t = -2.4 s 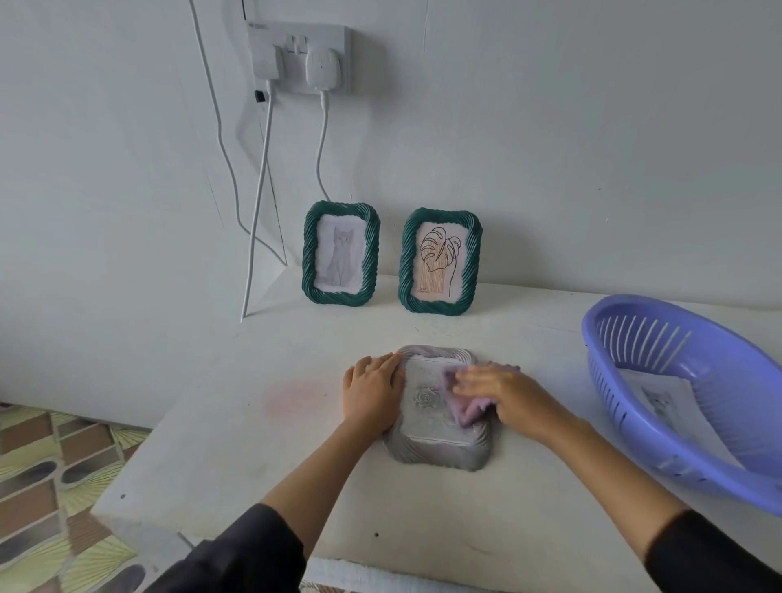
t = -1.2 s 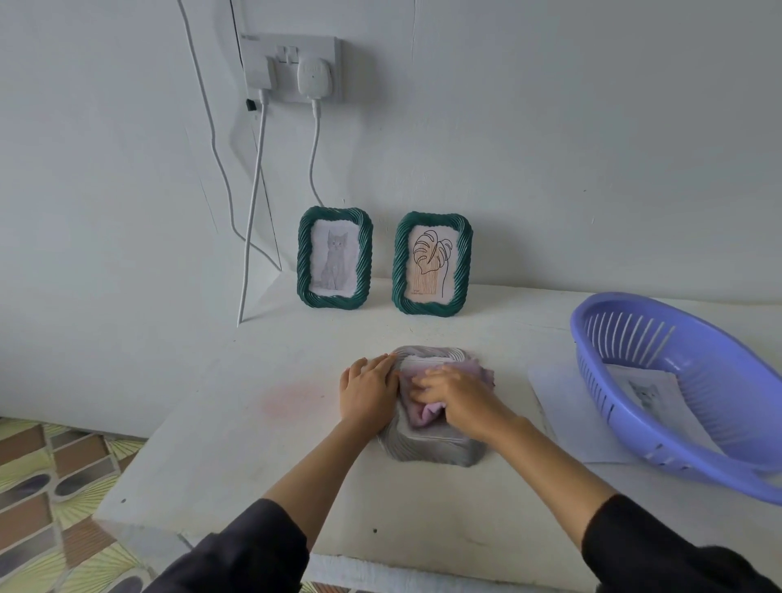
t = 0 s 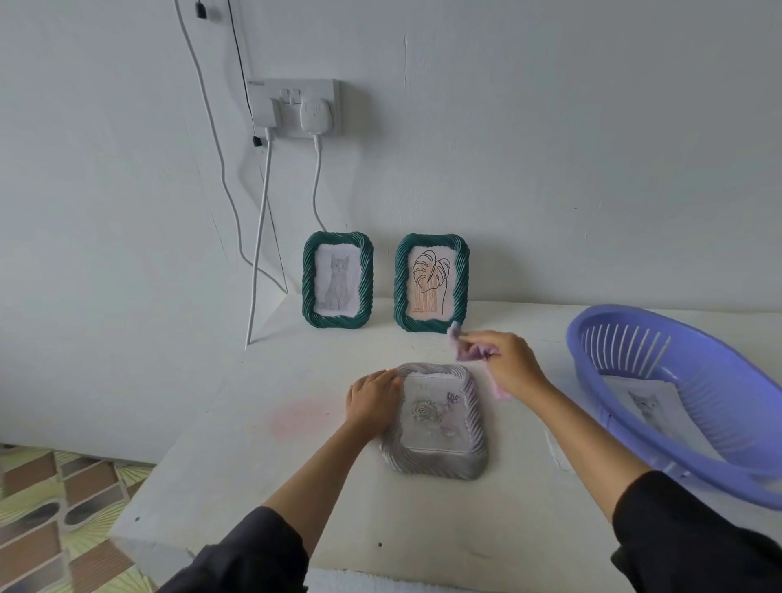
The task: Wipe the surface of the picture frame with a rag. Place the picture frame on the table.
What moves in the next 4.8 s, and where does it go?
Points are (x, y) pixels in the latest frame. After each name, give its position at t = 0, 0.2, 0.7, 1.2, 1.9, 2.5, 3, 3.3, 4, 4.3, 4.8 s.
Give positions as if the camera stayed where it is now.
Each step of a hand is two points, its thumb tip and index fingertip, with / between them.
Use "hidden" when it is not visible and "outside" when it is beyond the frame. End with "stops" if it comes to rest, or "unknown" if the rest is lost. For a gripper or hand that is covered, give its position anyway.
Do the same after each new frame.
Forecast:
grey picture frame: (435, 419) (436, 421) (436, 421) (436, 421) (436, 421) (440, 396) (486, 284) (540, 253) (532, 278) (532, 281) (530, 284)
pink and red rag: (474, 355) (458, 360) (353, 389) (341, 402) (315, 396) stops
left hand: (395, 375)/(395, 365) (418, 348)/(417, 356) (344, 365)/(347, 364) (334, 360)/(326, 338) (374, 378)/(354, 355) (400, 383)/(405, 386) (447, 287)/(445, 280) (500, 257)/(502, 251) (503, 284)/(498, 277) (504, 286)/(499, 278) (499, 305)/(493, 295)
right hand: (484, 350)/(460, 334) (456, 356)/(450, 334) (463, 391)/(470, 370) (466, 397)/(473, 372) (468, 394)/(482, 373) (471, 406)/(469, 405) (522, 297)/(525, 289) (560, 269)/(554, 259) (552, 290)/(556, 282) (551, 297)/(555, 288) (556, 305)/(550, 293)

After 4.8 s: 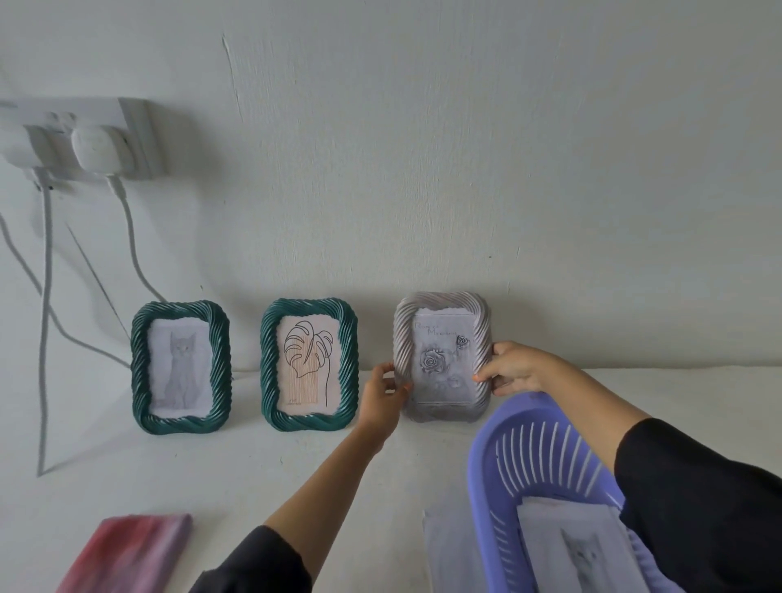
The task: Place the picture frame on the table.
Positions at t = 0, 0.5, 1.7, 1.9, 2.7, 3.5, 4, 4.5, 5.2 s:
left hand: (404, 385)/(399, 370) (402, 388)/(400, 373) (399, 391)/(398, 376) (400, 393)/(398, 377) (412, 402)/(396, 374) (404, 400)/(401, 377) (403, 392)/(401, 373) (402, 397)/(398, 374) (289, 374)/(258, 368)
right hand: (474, 384)/(469, 365) (478, 384)/(480, 374) (478, 378)/(475, 368) (477, 377)/(475, 368) (483, 375)/(482, 371) (488, 292)/(447, 331) (483, 292)/(442, 332) (475, 358)/(469, 348) (471, 365)/(467, 348)

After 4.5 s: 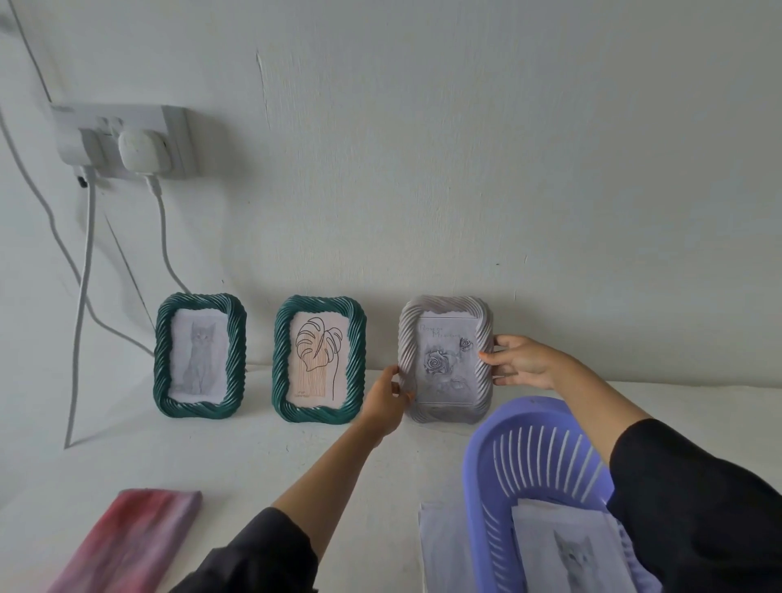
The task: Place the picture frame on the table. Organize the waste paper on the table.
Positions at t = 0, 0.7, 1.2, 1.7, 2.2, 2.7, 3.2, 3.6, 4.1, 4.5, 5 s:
purple plastic basket: (556, 504) (556, 504) (556, 504) (556, 504) (556, 504) (556, 504) (556, 504) (610, 537) (610, 555) outside outside
loose white paper sheets: (447, 548) (447, 548) (447, 548) (447, 548) (447, 548) (447, 548) (447, 548) (447, 548) (467, 552) (420, 479) (591, 480)
left hand: (406, 396)/(404, 374) (299, 367)/(271, 360) (297, 371)/(273, 363) (296, 375)/(272, 366) (283, 374)/(260, 367) (344, 362)/(333, 337) (412, 554)/(398, 558) outside outside (403, 523)/(398, 504) (607, 541)/(577, 504)
right hand: (478, 361)/(474, 351) (474, 368)/(472, 352) (480, 372)/(477, 351) (481, 370)/(479, 350) (483, 360)/(479, 351) (491, 356)/(517, 341) (453, 487)/(468, 436) outside/(472, 536) outside/(474, 531) (480, 526)/(485, 505) (650, 507)/(629, 510)

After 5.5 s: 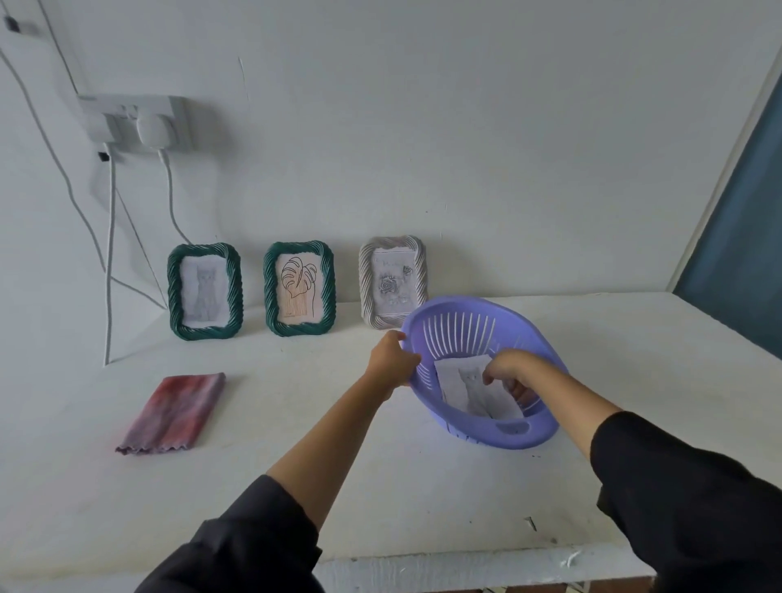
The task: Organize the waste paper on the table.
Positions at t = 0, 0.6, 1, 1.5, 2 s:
right hand: (485, 379)/(497, 375) (457, 388)/(488, 361) (443, 403)/(477, 345) (443, 388)/(482, 329) (539, 346)/(528, 325)

